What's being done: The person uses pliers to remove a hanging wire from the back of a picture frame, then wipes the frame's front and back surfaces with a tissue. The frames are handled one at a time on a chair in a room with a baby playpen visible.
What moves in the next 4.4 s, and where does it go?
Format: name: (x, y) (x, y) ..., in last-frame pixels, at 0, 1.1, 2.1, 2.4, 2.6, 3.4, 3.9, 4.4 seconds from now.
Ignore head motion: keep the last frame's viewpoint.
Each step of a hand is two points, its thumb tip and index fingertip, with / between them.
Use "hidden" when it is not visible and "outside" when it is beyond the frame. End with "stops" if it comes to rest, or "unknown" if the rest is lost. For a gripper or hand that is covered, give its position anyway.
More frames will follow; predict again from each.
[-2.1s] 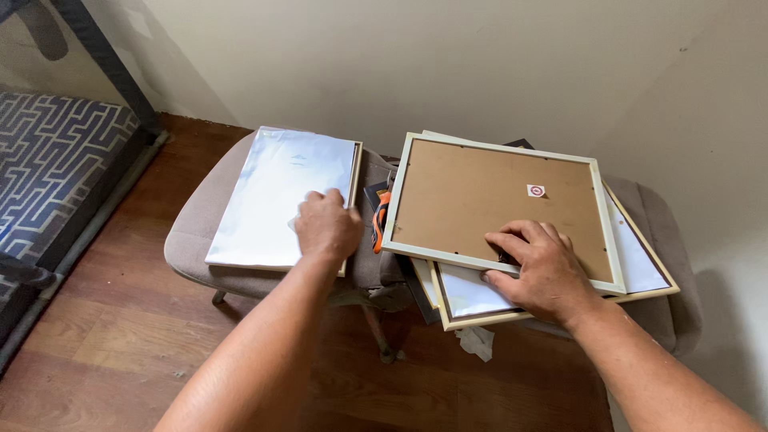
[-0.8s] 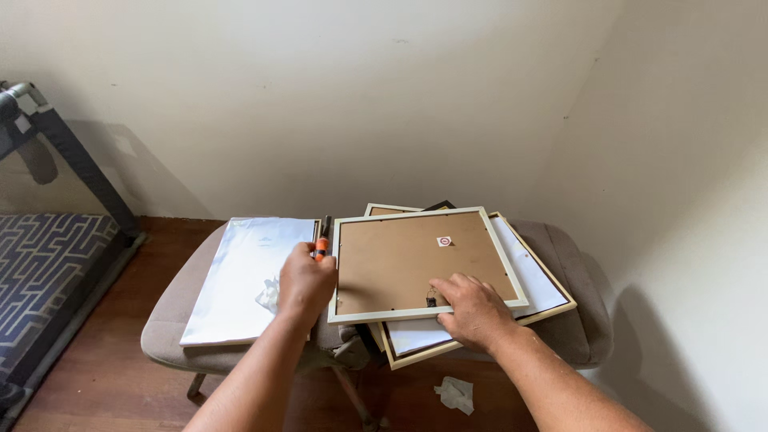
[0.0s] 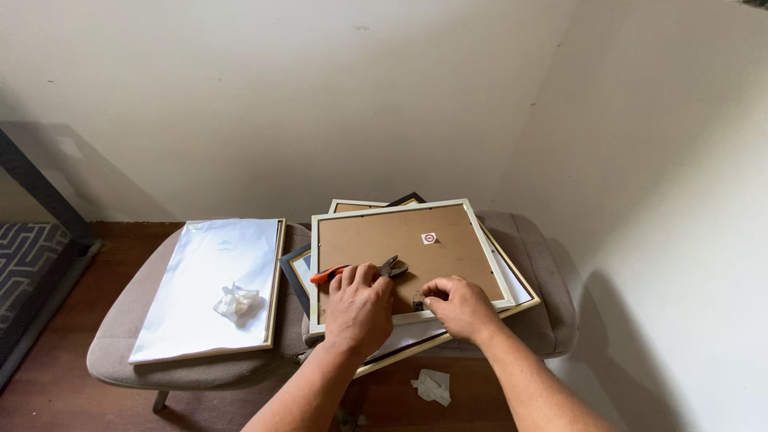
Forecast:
left hand: (388, 299)/(387, 289) (395, 321)/(406, 314) (404, 304)/(406, 293) (403, 310)/(406, 303) (404, 297)/(406, 286) (399, 311)/(410, 302) (399, 303)/(406, 287) (407, 313)/(400, 298)
right hand: (426, 302)/(426, 294) (417, 299)/(422, 293) (421, 305)/(409, 298) (420, 301)/(416, 289) (421, 302)/(415, 297) (416, 317)/(413, 301) (407, 310)/(410, 296) (423, 317)/(410, 304)

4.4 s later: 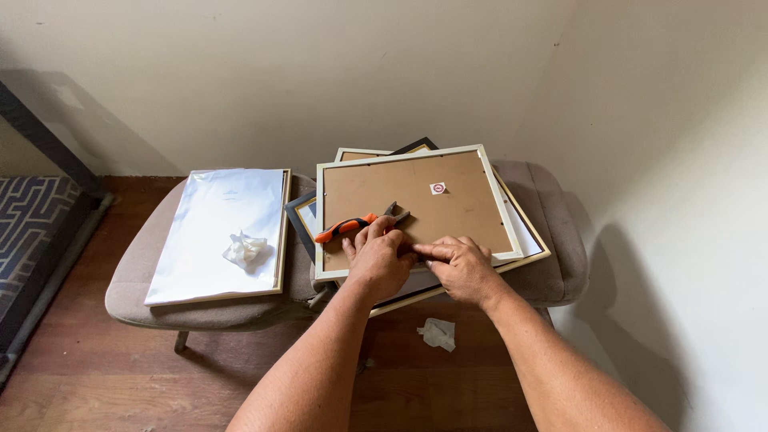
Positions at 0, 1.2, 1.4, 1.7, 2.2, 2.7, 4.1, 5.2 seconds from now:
left hand: (413, 262)/(406, 248) (406, 265)/(421, 249) (412, 261)/(412, 244) (419, 264)/(415, 250) (412, 264)/(406, 249) (406, 256)/(407, 249) (380, 267)/(391, 249) (400, 257)/(404, 255)
right hand: (429, 266)/(416, 253) (418, 258)/(427, 228) (421, 257)/(426, 227) (422, 262)/(430, 232) (436, 256)/(441, 255) (431, 254)/(433, 244) (428, 250)/(436, 252) (425, 258)/(423, 253)

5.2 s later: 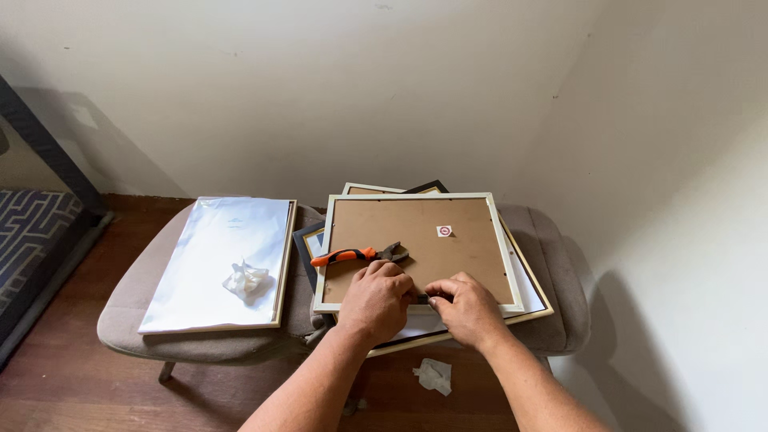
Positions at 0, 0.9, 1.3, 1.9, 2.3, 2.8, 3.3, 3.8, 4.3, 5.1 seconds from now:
left hand: (405, 297)/(409, 295) (405, 302)/(411, 294) (403, 303)/(412, 291) (406, 300)/(412, 292) (406, 299)/(413, 292) (410, 287)/(409, 284) (407, 262)/(404, 261) (321, 252)/(323, 253) (260, 253)/(265, 253) (382, 280)/(368, 240)
right hand: (430, 299)/(427, 293) (439, 297)/(427, 293) (444, 301)/(425, 293) (443, 300)/(430, 293) (441, 299)/(430, 294) (434, 294)/(435, 289) (433, 295)/(440, 275) (396, 268)/(406, 256) (380, 256)/(390, 240) (479, 264)/(493, 250)

